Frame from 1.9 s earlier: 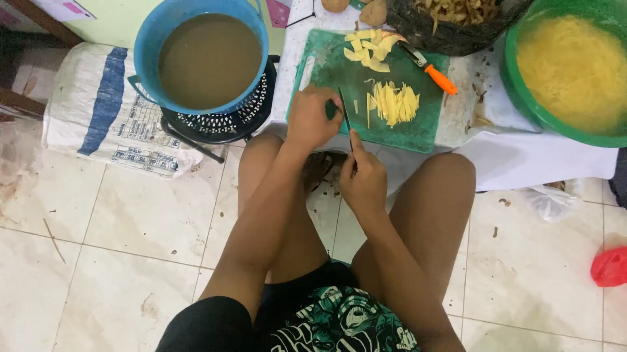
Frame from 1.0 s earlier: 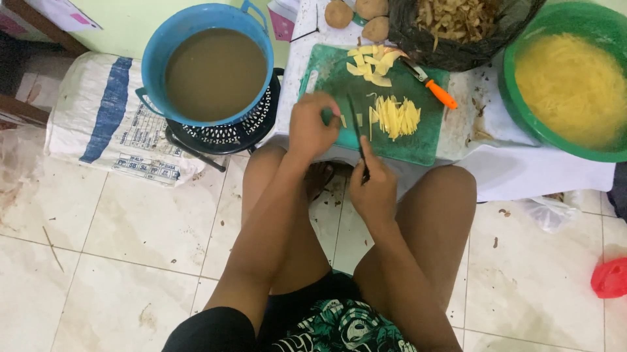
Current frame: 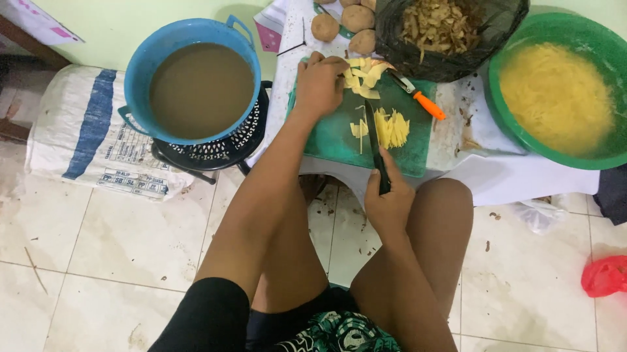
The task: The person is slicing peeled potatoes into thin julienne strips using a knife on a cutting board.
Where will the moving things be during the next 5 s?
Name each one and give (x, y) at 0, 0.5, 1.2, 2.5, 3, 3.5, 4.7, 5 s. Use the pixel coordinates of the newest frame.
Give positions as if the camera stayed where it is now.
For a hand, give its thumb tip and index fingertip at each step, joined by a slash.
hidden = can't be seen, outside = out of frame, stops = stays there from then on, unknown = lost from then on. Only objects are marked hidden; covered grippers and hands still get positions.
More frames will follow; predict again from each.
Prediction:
black-handled kitchen knife: (375, 147) (378, 146) (364, 155) (341, 161) (343, 157) (338, 159) (335, 152) (338, 150)
thin potato slice: hidden hidden (332, 115) (329, 136) stops
left hand: (337, 79)/(348, 67) (336, 90)/(351, 68) (330, 117)/(334, 111) (330, 140)/(329, 139) (327, 140)/(326, 138) (327, 139)/(328, 138) (325, 140)/(324, 138) (322, 138)/(322, 138)
right hand: (377, 171)/(381, 148) (380, 171)/(383, 148) (371, 179)/(367, 156) (346, 190)/(344, 164) (346, 182)/(345, 158) (344, 185)/(342, 161) (339, 177)/(338, 155) (344, 177)/(343, 154)

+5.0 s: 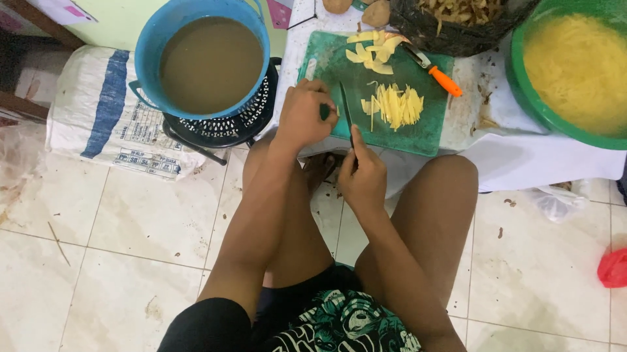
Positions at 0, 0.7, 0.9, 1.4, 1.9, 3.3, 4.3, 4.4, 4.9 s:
black-handled kitchen knife: (350, 124) (344, 127) (351, 126) (358, 127) (376, 128) (361, 138) (365, 128) (359, 132) (350, 132)
thin potato slice: (337, 111) (337, 112) (341, 112) (355, 111) (372, 117) hidden hidden hidden hidden
thin potato slice: hidden hidden hidden hidden hidden (343, 66) (344, 113) stops
left hand: (334, 112)/(334, 113) (333, 113)/(332, 111) (333, 112)/(332, 110) (318, 90)/(325, 90) (353, 109)/(374, 110) (338, 54)/(340, 48) (337, 120)/(340, 117) stops
right hand: (356, 152)/(355, 128) (350, 152)/(349, 128) (357, 152)/(356, 129) (365, 156)/(360, 132) (376, 154)/(370, 131) (365, 161)/(367, 136) (370, 157)/(372, 132) (365, 160)/(364, 136) (352, 164)/(351, 136)

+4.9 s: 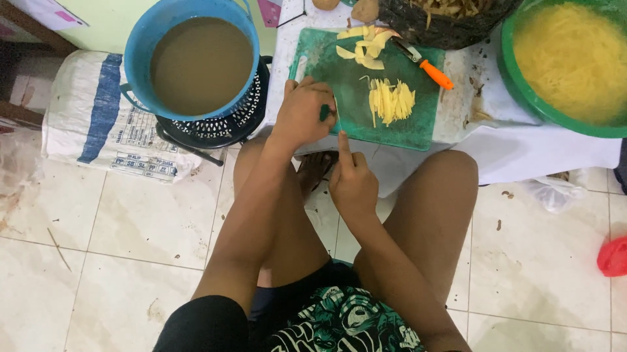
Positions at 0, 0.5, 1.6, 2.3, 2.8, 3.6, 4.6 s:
black-handled kitchen knife: (341, 129) (345, 124) (351, 118) (337, 122) (336, 123) (347, 118) (374, 126)
left hand: (332, 117)/(333, 114) (331, 117)/(331, 114) (330, 118)/(331, 114) (331, 118)/(330, 115) (323, 111)/(322, 110) (324, 108)/(326, 106) (377, 114)/(368, 115)
right hand: (345, 160)/(343, 132) (348, 154)/(348, 127) (352, 149)/(354, 123) (342, 151)/(341, 126) (341, 155)/(340, 130) (352, 149)/(352, 124) (380, 157)/(366, 132)

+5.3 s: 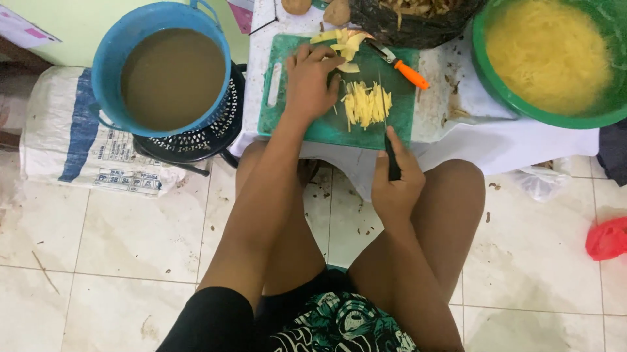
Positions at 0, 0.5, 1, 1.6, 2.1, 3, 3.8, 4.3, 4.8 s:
black-handled kitchen knife: (386, 127) (402, 127) (372, 137) (330, 138) (328, 134) (329, 132) (326, 133) (330, 127) (322, 128)
thin potato slice: hidden (352, 63) (321, 86) (313, 115) stops
left hand: (335, 75)/(343, 59) (345, 60)/(348, 65) (314, 92)/(316, 81) (303, 118)/(306, 111) (311, 120)/(315, 118) (316, 119)/(317, 118) (313, 119)/(315, 118) stops
right hand: (384, 153)/(390, 131) (398, 154)/(407, 132) (374, 158)/(374, 134) (336, 161)/(337, 135) (334, 164)/(336, 136) (336, 161)/(331, 135) (336, 164)/(329, 137) (338, 157)/(334, 132) (329, 157)/(326, 130)

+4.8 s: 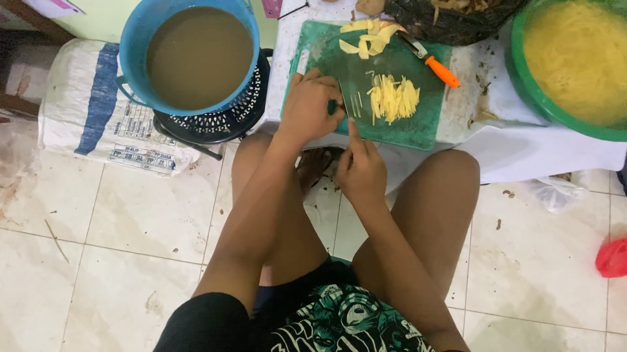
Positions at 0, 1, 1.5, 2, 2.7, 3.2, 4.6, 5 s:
black-handled kitchen knife: (349, 118) (350, 116) (344, 120) (353, 113) (360, 116) (406, 119) (357, 135) (355, 133)
thin potato slice: (344, 106) (344, 104) (339, 101) (349, 103) (362, 102) stops
left hand: (339, 111)/(338, 109) (337, 109)/(338, 108) (327, 101)/(328, 103) (331, 102)/(335, 102) (320, 92)/(334, 87) (338, 55)/(349, 44) (340, 118)/(339, 100) (332, 115)/(330, 112)
right hand: (352, 149)/(352, 121) (352, 146)/(353, 119) (348, 151)/(350, 123) (354, 144)/(357, 116) (366, 148)/(364, 122) (401, 148)/(412, 121) (366, 157)/(362, 131) (365, 154)/(359, 130)

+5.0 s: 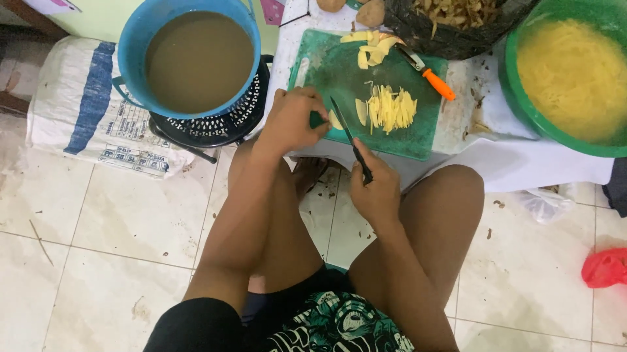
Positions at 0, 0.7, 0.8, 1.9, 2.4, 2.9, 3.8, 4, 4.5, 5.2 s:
black-handled kitchen knife: (352, 141) (344, 142) (345, 143) (343, 143) (343, 136) (340, 138) (338, 137) (337, 136) (337, 136) (333, 132)
left hand: (329, 122)/(327, 119) (330, 124)/(333, 120) (330, 125)/(333, 120) (329, 125)/(331, 122) (328, 126)/(329, 122) (328, 127)/(330, 121) (325, 124)/(326, 123) (326, 128)/(325, 124) (314, 119)/(314, 117) (318, 117)/(317, 115)
right hand: (361, 162)/(356, 139) (354, 169)/(349, 144) (354, 169)/(349, 144) (351, 167)/(347, 142) (352, 161)/(349, 136) (348, 165)/(344, 140) (346, 162)/(342, 138) (344, 159)/(341, 134) (348, 161)/(342, 139) (345, 157)/(338, 133)

